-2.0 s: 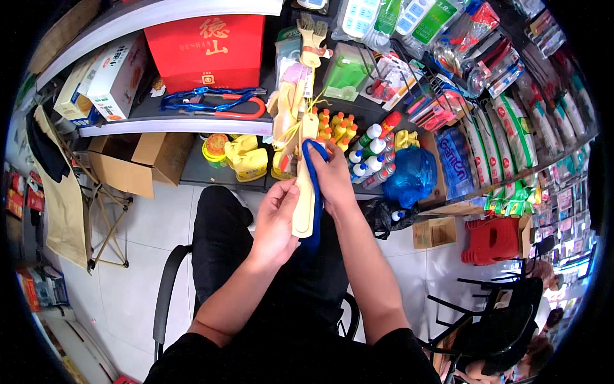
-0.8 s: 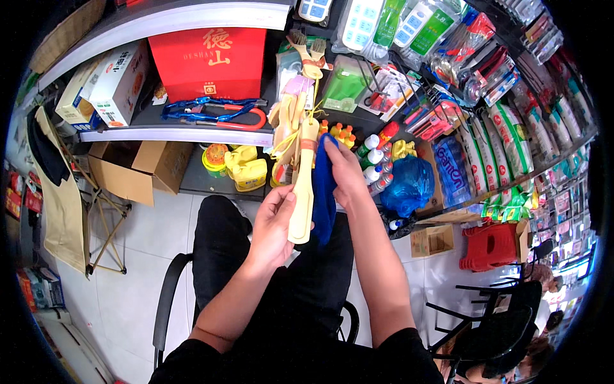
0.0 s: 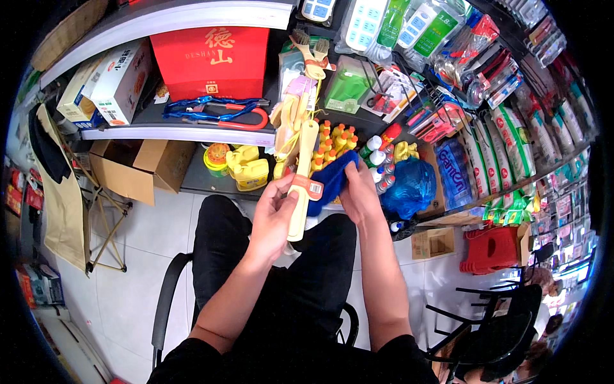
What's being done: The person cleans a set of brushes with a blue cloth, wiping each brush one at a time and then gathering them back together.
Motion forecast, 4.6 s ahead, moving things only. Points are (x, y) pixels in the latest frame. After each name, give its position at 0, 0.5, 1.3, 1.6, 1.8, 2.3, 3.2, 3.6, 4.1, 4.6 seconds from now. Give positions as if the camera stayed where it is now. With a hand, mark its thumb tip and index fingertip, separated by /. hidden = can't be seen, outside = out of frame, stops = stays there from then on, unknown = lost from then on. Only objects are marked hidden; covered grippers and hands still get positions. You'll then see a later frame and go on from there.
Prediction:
blue cloth: (332, 180) (287, 176) (313, 167) (301, 168) (318, 166) (321, 159) (322, 161) (294, 168) (296, 168) (316, 214)
left hand: (295, 188)/(297, 175) (298, 193)/(297, 179) (301, 203)/(300, 184) (294, 201)/(293, 184) (298, 204)/(298, 187) (300, 205)/(301, 188) (294, 202)/(295, 185) (293, 202)/(292, 184) (291, 196)/(290, 181) (285, 186)/(286, 172)
right hand: (342, 154)/(340, 151) (300, 153)/(299, 151) (314, 128)/(320, 129) (300, 150)/(314, 149) (316, 132)/(327, 133) (319, 129)/(328, 129) (316, 123)/(318, 122) (298, 140)/(316, 132) (294, 157)/(309, 145) (326, 174)/(323, 169)

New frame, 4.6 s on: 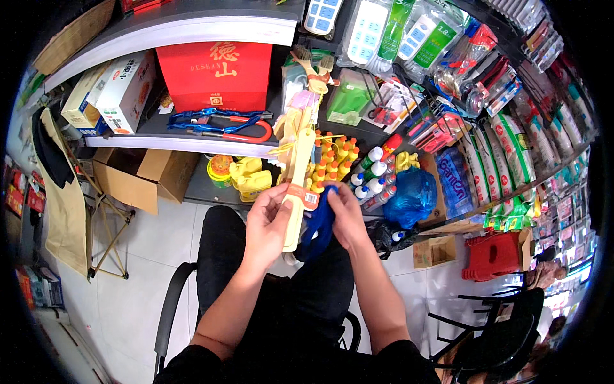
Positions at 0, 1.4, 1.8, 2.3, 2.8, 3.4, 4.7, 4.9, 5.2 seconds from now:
blue cloth: (319, 225) (302, 193) (302, 209) (307, 225) (302, 200) (327, 159) (310, 149) (312, 145) (314, 142)
cream long-handled brush with orange label: (298, 190) (297, 200) (297, 198) (292, 194) (286, 180) (339, 79) (321, 35) (321, 40) (309, 57)
left hand: (288, 198)/(290, 184) (292, 209)/(290, 206) (291, 206)/(290, 202) (282, 201)/(284, 188) (273, 168)/(291, 160) (310, 106)/(307, 89) (320, 41)/(317, 47) (321, 36)/(315, 42) (310, 54)/(295, 48)
right hand: (329, 186)/(325, 181) (297, 172)/(304, 166) (303, 167)/(309, 162) (307, 210)/(320, 187) (304, 174)/(304, 155) (342, 88)/(337, 81) (312, 93)/(318, 90) (313, 89)/(319, 87) (314, 84)/(320, 82)

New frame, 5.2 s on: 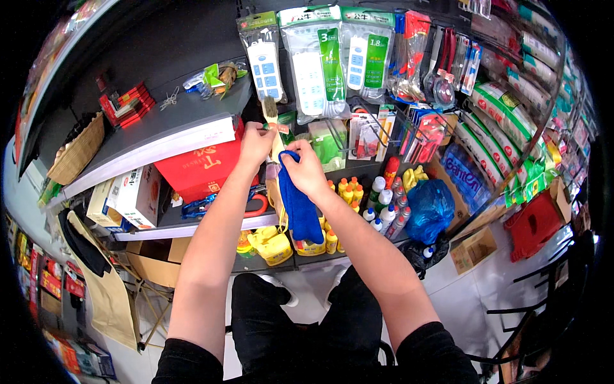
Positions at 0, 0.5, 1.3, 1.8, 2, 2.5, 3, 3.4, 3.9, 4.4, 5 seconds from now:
blue cloth: (301, 202) (310, 199) (329, 284) (333, 256) (333, 238) (320, 261) (316, 252) (322, 264) (325, 273) (324, 274) (324, 286)
cream long-handled brush with orange label: (273, 128) (280, 143) hidden hidden hidden hidden hidden hidden hidden hidden hidden
left hand: (274, 124)/(262, 122) (279, 144)/(276, 141) (284, 148)/(279, 143) (285, 147)/(279, 142) (285, 148)/(280, 143) (287, 147)/(280, 138) (286, 153)/(280, 138) (290, 239)/(291, 235) (314, 256)/(302, 235) (312, 251)/(301, 235) (307, 243)/(301, 232)
right hand: (283, 152)/(289, 147) (309, 155)/(309, 150) (331, 260)/(328, 252) (324, 220)/(326, 207) (309, 211)/(308, 200) (300, 224)/(304, 217) (298, 221)/(300, 208) (300, 225)/(305, 214) (302, 235)/(309, 222) (309, 238)/(308, 229) (346, 250)/(334, 258)

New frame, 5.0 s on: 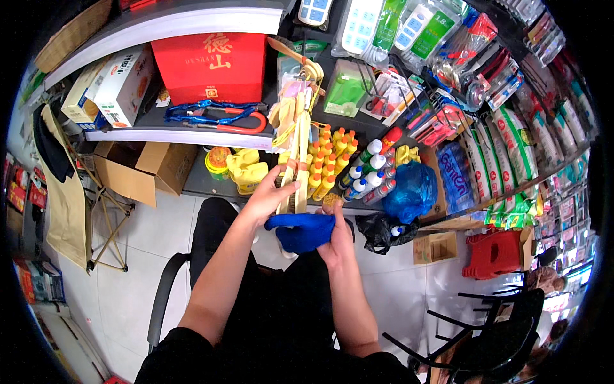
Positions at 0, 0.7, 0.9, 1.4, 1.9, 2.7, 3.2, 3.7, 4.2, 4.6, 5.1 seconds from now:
blue cloth: (303, 231) (292, 209) (293, 208) (301, 204) (300, 202) (300, 208) (305, 199) (302, 204) (307, 205) (302, 201) (300, 202)
left hand: (300, 180)/(294, 165) (298, 183)/(299, 170) (294, 187)/(301, 174) (300, 188)/(304, 174) (299, 187)/(305, 172) (295, 179)/(301, 168) (296, 180)/(303, 169) (290, 178)/(281, 155) (297, 208)/(295, 212) (300, 219)/(296, 218) (293, 217)/(285, 217)
right hand: (338, 199)/(321, 204) (301, 214)/(301, 202) (296, 215)/(302, 199) (310, 187)/(315, 175) (309, 194)/(314, 178) (310, 196)/(314, 186) (307, 181)/(315, 167) (300, 194)/(311, 179) (304, 197)/(315, 184) (299, 186)/(305, 177) (296, 187)/(300, 180)

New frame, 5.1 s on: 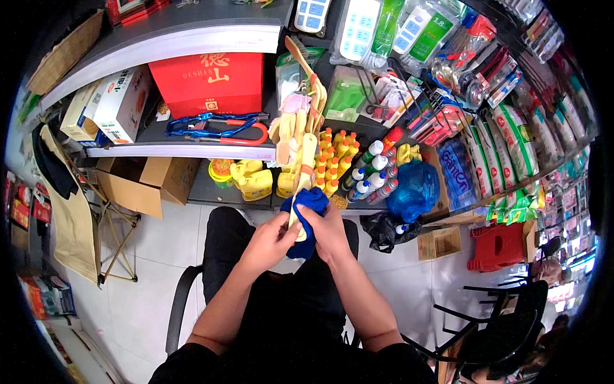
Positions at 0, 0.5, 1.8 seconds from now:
blue cloth: (306, 213) (302, 195) (300, 210)
cream long-handled brush with orange label: (304, 180) (300, 183) (296, 192)
left hand: (300, 228)/(293, 228) (293, 228)/(286, 227) (287, 233)/(280, 236)
right hand: (302, 199)/(306, 191) (297, 192)/(304, 186) (297, 185)/(304, 184)

